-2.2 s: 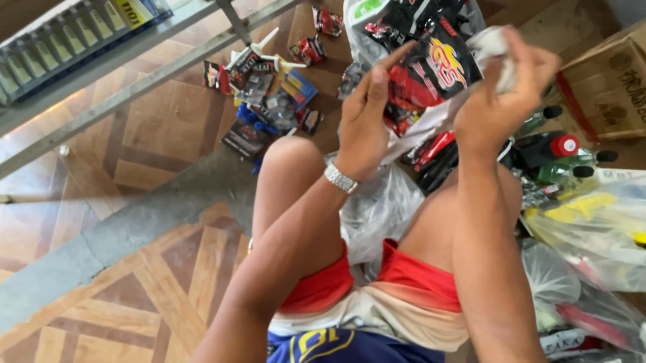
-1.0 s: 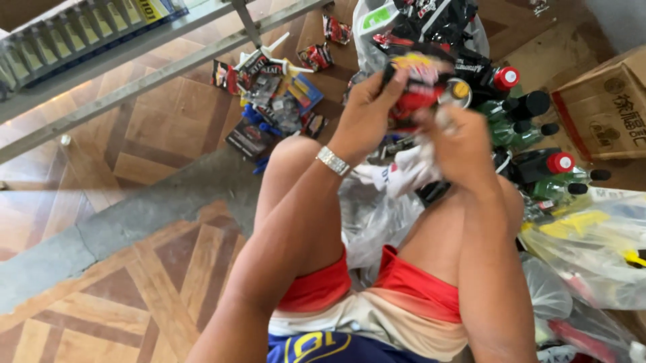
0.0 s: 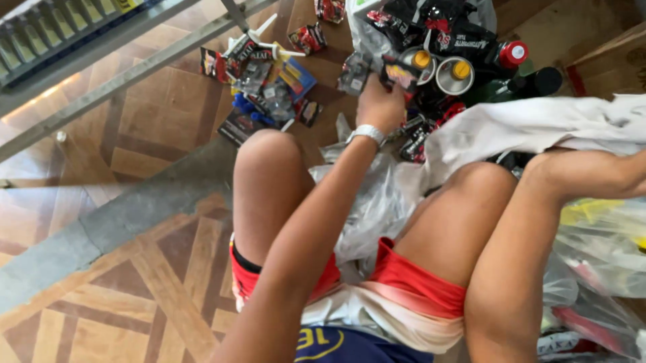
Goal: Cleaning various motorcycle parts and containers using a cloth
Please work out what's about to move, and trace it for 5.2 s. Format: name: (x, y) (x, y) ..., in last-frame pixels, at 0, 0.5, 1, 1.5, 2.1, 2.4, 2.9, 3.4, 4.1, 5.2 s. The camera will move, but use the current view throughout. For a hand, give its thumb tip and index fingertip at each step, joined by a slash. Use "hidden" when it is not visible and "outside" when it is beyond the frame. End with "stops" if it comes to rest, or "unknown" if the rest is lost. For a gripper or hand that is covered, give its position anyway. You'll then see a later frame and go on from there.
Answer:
white cloth: (468, 109) (563, 122) (553, 120) (554, 110) (551, 108) (550, 110) (565, 122) (584, 137) (486, 109) (451, 86)
red and black flame-logo packet: (402, 76) (359, 132) (357, 101) stops
red and black packet with grey back: (278, 101) (278, 101) (278, 101) (278, 101) (278, 101) (278, 101) (278, 101) (278, 101) hidden (289, 95)
left hand: (398, 88)/(386, 86) (367, 133)/(360, 140) (385, 145)/(381, 153) (392, 127)/(388, 123) (375, 132)/(368, 139) (373, 126)/(373, 122) (384, 137)/(381, 138) (396, 142)/(385, 131) (357, 46)/(356, 53) (293, 97)/(287, 103)

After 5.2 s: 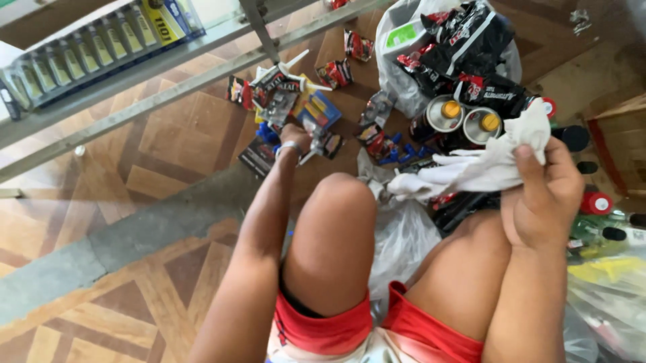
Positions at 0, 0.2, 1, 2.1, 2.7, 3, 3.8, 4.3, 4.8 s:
white cloth: (485, 164) (476, 158) (417, 93) (418, 110) (410, 138) (431, 147) (497, 157) (415, 146) (427, 127)
red and black packet with grey back: (306, 131) (338, 125) (409, 161) (391, 149) (396, 135) (399, 125) (418, 167) (366, 123) (380, 133)
left hand: (310, 132)/(303, 138) (325, 118)/(321, 122) (408, 140)/(422, 110) (391, 167)/(401, 128) (385, 138)/(363, 117) (370, 129)/(403, 102) (408, 141)/(408, 151) (377, 117)/(381, 108) (386, 156)/(374, 124)
right hand: (526, 153)/(528, 135) (497, 168)/(518, 131) (422, 135)/(425, 101) (421, 151)/(428, 108) (394, 188)/(393, 144) (411, 168)/(416, 147) (466, 155)/(481, 148) (380, 195)/(398, 157) (402, 178)/(405, 135)

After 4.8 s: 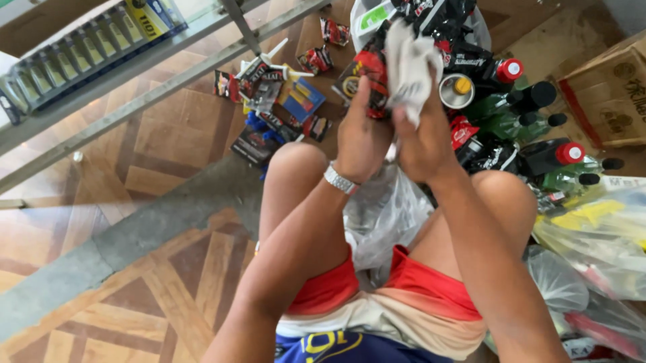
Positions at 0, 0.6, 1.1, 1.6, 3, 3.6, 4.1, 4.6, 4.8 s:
white cloth: (412, 69) (411, 83) (426, 65) (415, 68) (451, 99) (452, 68) (454, 52) (445, 94) (455, 90)
red and black packet with grey back: (371, 79) (378, 100) (387, 105) (386, 96) (399, 85) (408, 94) (413, 95) (407, 68) (409, 69)
left hand: (379, 105)/(365, 78) (377, 94)/(384, 75) (372, 81)/(406, 62) (374, 77)/(400, 67) (375, 78)/(388, 77) (378, 99)/(401, 101) (373, 86)/(397, 112) (388, 71)/(382, 74) (380, 70)/(370, 65)
right hand: (394, 117)/(394, 82) (401, 110)/(398, 88) (402, 107)/(410, 70) (393, 113)/(399, 75) (455, 85)/(455, 78) (482, 62)/(460, 49) (453, 73)/(430, 67) (431, 93)/(428, 76) (428, 91)/(431, 81)

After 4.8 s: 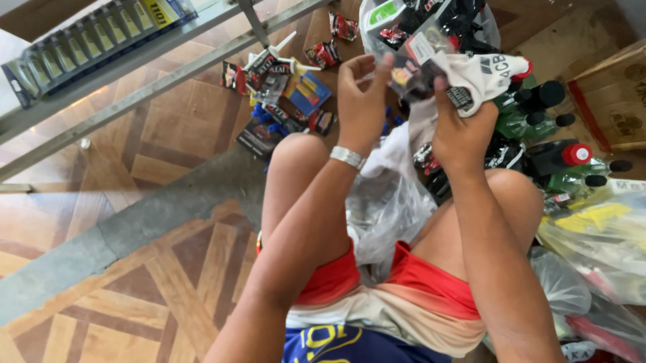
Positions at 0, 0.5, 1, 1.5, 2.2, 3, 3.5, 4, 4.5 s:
white cloth: (464, 86) (414, 86) (429, 75) (440, 59) (481, 67) (534, 98) (521, 92) (506, 88) (444, 69)
red and black packet with grey back: (419, 63) (413, 77) (408, 91) (403, 103) (414, 77) (376, 95) (378, 85) stops
blue plastic spark plug caps: (265, 118) (265, 118) (265, 118) (265, 118) (265, 118) (265, 118) (264, 104) (264, 92) (255, 83)
left hand: (388, 63)/(378, 58) (395, 70)/(410, 77) (384, 86)/(398, 76) (378, 81)/(408, 79) (356, 56)/(402, 60) (383, 97)/(381, 108) (313, 85)/(303, 86) (273, 119)/(270, 116) (300, 92)/(294, 91)
right hand: (438, 86)/(441, 76) (410, 114)/(411, 82) (421, 107)/(406, 88) (419, 91)/(407, 69) (526, 49)/(505, 32) (640, 83)/(619, 41) (620, 79)/(580, 31) (595, 72)/(564, 40) (468, 48)/(455, 46)

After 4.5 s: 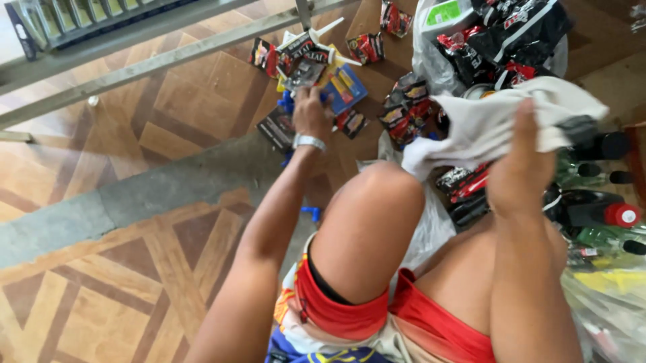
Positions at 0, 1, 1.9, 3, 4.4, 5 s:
white cloth: (500, 123) (576, 103) (499, 140) (456, 108) (500, 145) (573, 158)
blue plastic spark plug caps: (293, 103) (535, 112) (501, 122) hidden (479, 99) (433, 83)
left hand: (332, 95)/(325, 93) (523, 94)/(504, 83) (479, 132)/(517, 101) (431, 72)/(449, 65) (504, 116)/(492, 98) (444, 84)/(427, 83)
right hand: (534, 112)/(517, 99) (563, 87)/(524, 81) (523, 99)/(491, 122) (448, 137)/(428, 112) (539, 102)/(510, 112) outside/(608, 125)

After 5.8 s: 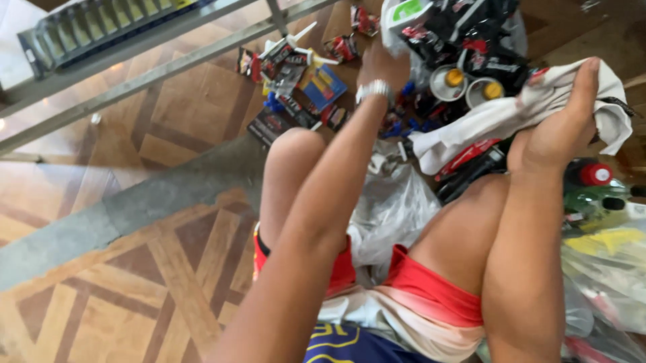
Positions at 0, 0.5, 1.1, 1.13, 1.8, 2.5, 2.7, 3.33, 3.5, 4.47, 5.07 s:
white cloth: (520, 113) (441, 106) (426, 103) (422, 105) (405, 87) (471, 69) (430, 116) (514, 68) (480, 90) (472, 49) (441, 125)
black brake shoe box: (268, 127) (268, 127) (261, 118) (263, 121) (327, 36) (422, 80) (398, 58) (436, 77) (425, 51) (419, 87) (396, 85)
left hand: (402, 54)/(398, 44) (270, 79)/(268, 99) (283, 128)/(241, 107) (283, 128)/(242, 109) (324, 26)/(352, 21) (422, 48)/(454, 34) (383, 33)/(422, 43) (428, 59)/(415, 69) (395, 43)/(382, 53) (404, 72)/(432, 30) (387, 52)/(394, 50)
right hand: (595, 70)/(558, 74) (477, 60)/(471, 103) (440, 72)/(454, 105) (433, 78)/(453, 102) (405, 125)/(410, 119) (425, 128)/(420, 114) (408, 149)/(423, 96) (522, 72)/(479, 38) (444, 108)/(426, 99) (434, 107)/(436, 80) (402, 118)/(411, 64)

